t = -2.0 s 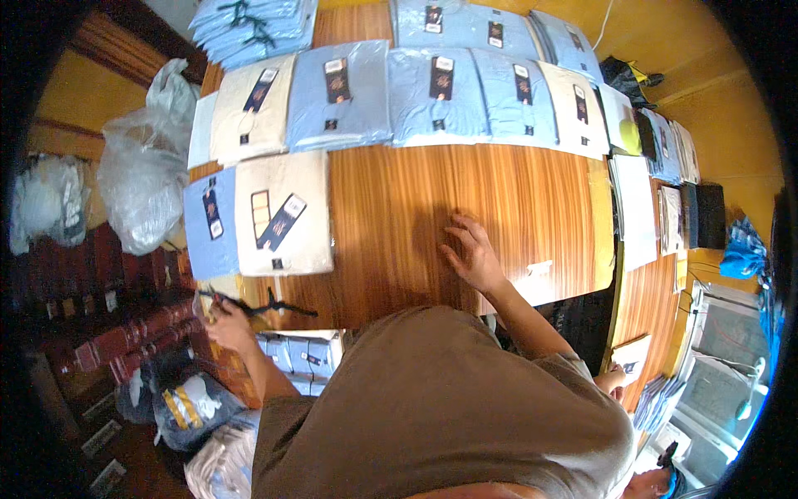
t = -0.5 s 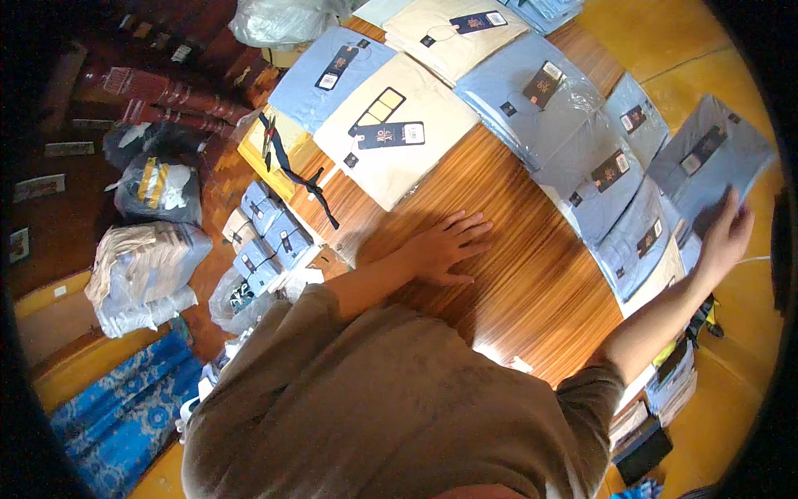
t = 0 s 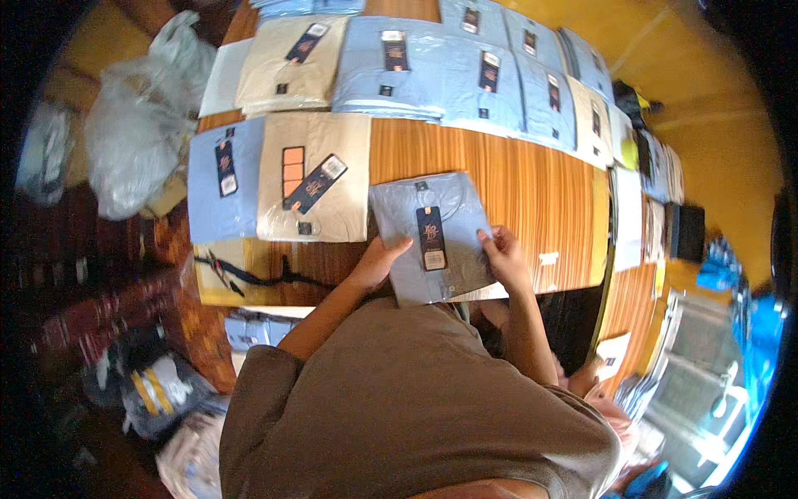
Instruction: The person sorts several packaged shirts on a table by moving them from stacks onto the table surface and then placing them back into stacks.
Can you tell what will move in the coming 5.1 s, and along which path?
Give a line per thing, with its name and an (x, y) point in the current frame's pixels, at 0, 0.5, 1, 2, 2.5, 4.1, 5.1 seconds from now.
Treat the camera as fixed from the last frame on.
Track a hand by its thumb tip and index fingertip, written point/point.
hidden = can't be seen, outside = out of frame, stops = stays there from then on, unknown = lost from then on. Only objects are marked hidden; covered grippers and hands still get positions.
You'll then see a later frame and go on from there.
packaged light blue shirt: (431, 237) (433, 237) (463, 225) (460, 221) (466, 221) (560, 78) (467, 23)
left hand: (411, 239)/(414, 232) (413, 253)/(408, 233) (442, 245)/(430, 224) (440, 232)/(427, 218) (448, 233)/(437, 216) (460, 211)/(464, 177) (457, 213)/(454, 188)
right hand: (480, 232)/(482, 235) (466, 264)/(468, 258) (495, 240)/(495, 232) (491, 232)/(485, 231) (495, 233)/(494, 234) (594, 109)/(590, 110) (500, 32)/(506, 30)

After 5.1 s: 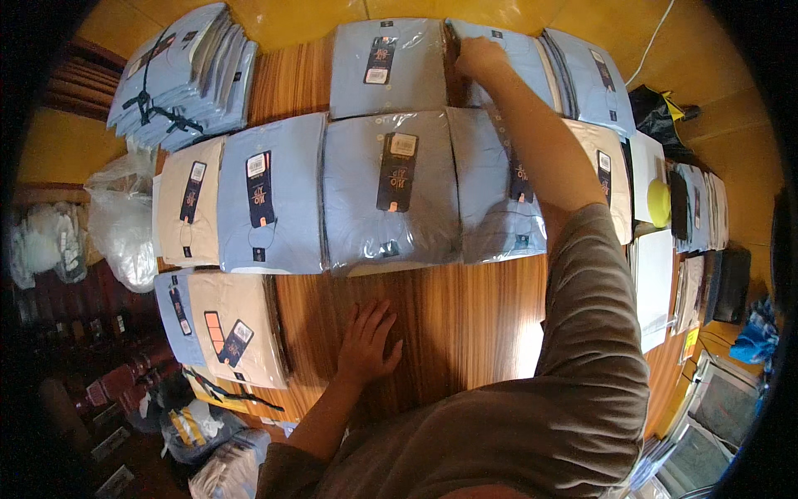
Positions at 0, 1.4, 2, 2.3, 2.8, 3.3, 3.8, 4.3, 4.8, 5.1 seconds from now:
packaged light blue shirt: (514, 60) (421, 347) (396, 355) (393, 362) (389, 358) (392, 362) (384, 365) (382, 362) (162, 317) (196, 299)
left hand: (398, 340)/(392, 314) (373, 362)/(346, 338) (366, 369)/(344, 350) (368, 383)/(366, 362) (367, 386)/(366, 358) (359, 395)/(367, 372) (353, 391)/(362, 369) (345, 399)/(348, 367) (152, 358)/(144, 339) (174, 327)/(171, 315)
right hand: (458, 58)/(470, 50) (435, 392)/(434, 370) (444, 371)/(457, 347) (422, 381)/(430, 367) (415, 377)/(430, 362) (420, 376)/(436, 365) (411, 381)/(427, 374) (422, 380)/(438, 366) (435, 379)/(428, 378) (431, 378)/(427, 378)

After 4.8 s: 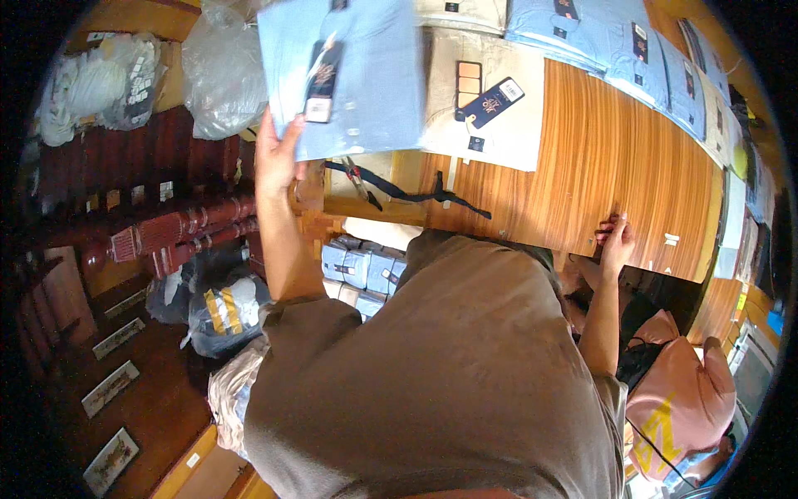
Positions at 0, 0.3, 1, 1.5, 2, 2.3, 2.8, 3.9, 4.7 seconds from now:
packaged light blue shirt: (343, 75) (361, 96) (376, 81) stops
packaged light blue shirt: (706, 52) (706, 52) (706, 52) (706, 52) (701, 50) (708, 34) (643, 188) (599, 181) (593, 175)
left hand: (306, 116)/(296, 95) (324, 114)/(315, 108) (467, 151)/(465, 128) (604, 189)/(610, 159) (605, 201)/(610, 168) (615, 193)/(619, 161) (606, 148)/(616, 157) (572, 205)/(570, 191) (567, 144)/(560, 116)
right hand: (625, 215)/(610, 220) (623, 212)/(611, 218) (598, 216)/(594, 216) (715, 122)/(717, 123) (683, 44)/(689, 46) unknown

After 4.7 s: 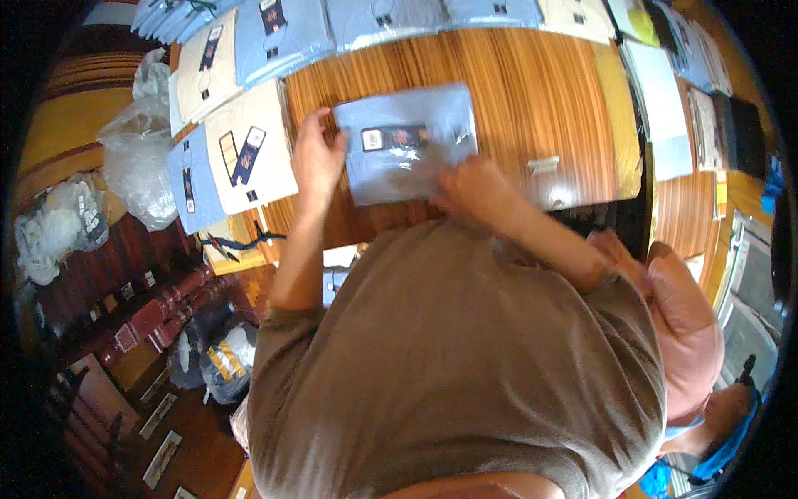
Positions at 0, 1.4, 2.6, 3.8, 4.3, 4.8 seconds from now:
packaged light blue shirt: (407, 143) outside stops
packaged light blue shirt: outside outside outside (471, 141) (467, 119) (466, 125)
left hand: (347, 137)/(327, 117) (360, 156)/(345, 131) (360, 138)/(346, 119) (453, 210)/(464, 154) (418, 164)/(397, 135) (427, 174)/(410, 135)
right hand: (440, 185)/(440, 151) outside (548, 102)/(541, 87) (513, 152)/(518, 127) (519, 141)/(529, 121) (497, 108)/(504, 93)

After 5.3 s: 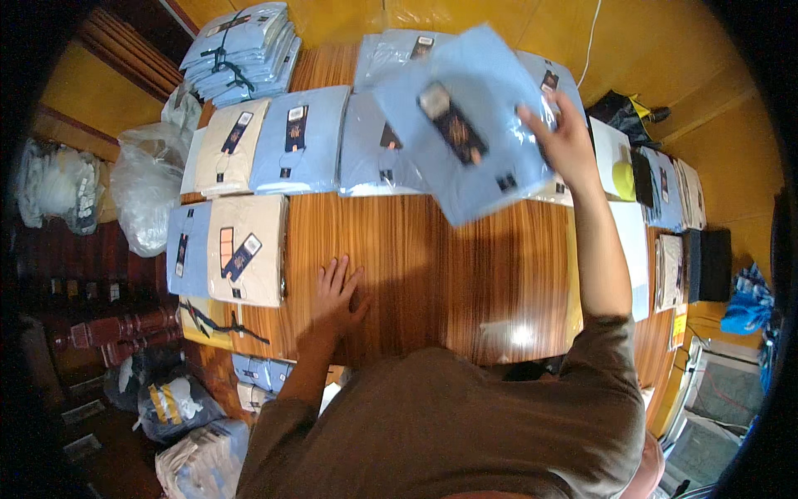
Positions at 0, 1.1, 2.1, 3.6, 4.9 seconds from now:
packaged light blue shirt: (468, 125) (392, 66) (401, 65) hidden hidden
packaged light blue shirt: (551, 77) (551, 77) (544, 43) (418, 304) (394, 34)
left hand: (367, 296)/(360, 267) (356, 308)/(346, 279) (364, 308)/(354, 280) (384, 308)/(383, 274) (359, 43)/(356, 47)
right hand: (520, 113)/(531, 103) (430, 63)/(438, 57) (566, 55)/(566, 52) (436, 361)/(441, 346) (422, 32)/(433, 37)

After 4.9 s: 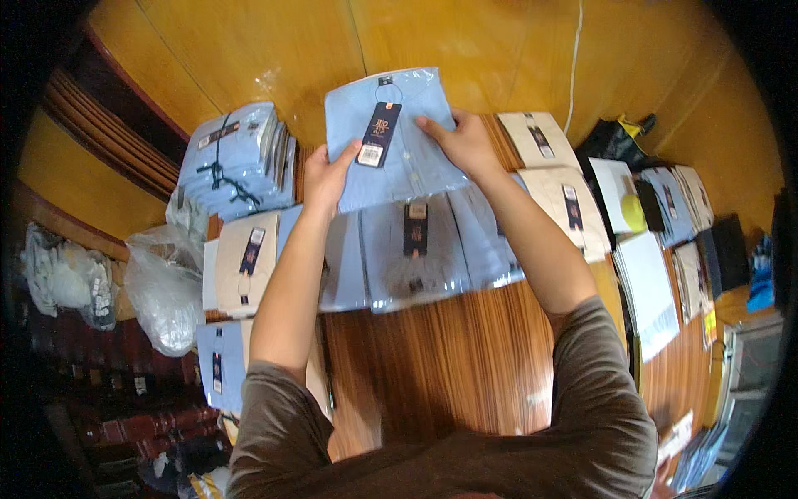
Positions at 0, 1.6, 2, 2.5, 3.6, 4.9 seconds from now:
packaged light blue shirt: (393, 137) (454, 396) (450, 396) hidden hidden hidden
stack of packaged blue shirts: hidden (446, 383) (443, 388) (400, 379) (384, 371) (388, 410)
left hand: (357, 150)/(354, 151) (416, 385)/(428, 376) (404, 386)/(419, 374) (368, 399)/(387, 379) (351, 396)/(379, 376) (440, 438)/(422, 417)
right hand: (419, 128)/(430, 128) (466, 396)/(482, 370) (473, 412)/(491, 384) (421, 453)/(452, 409) (416, 454)/(435, 421) (396, 457)/(403, 425)

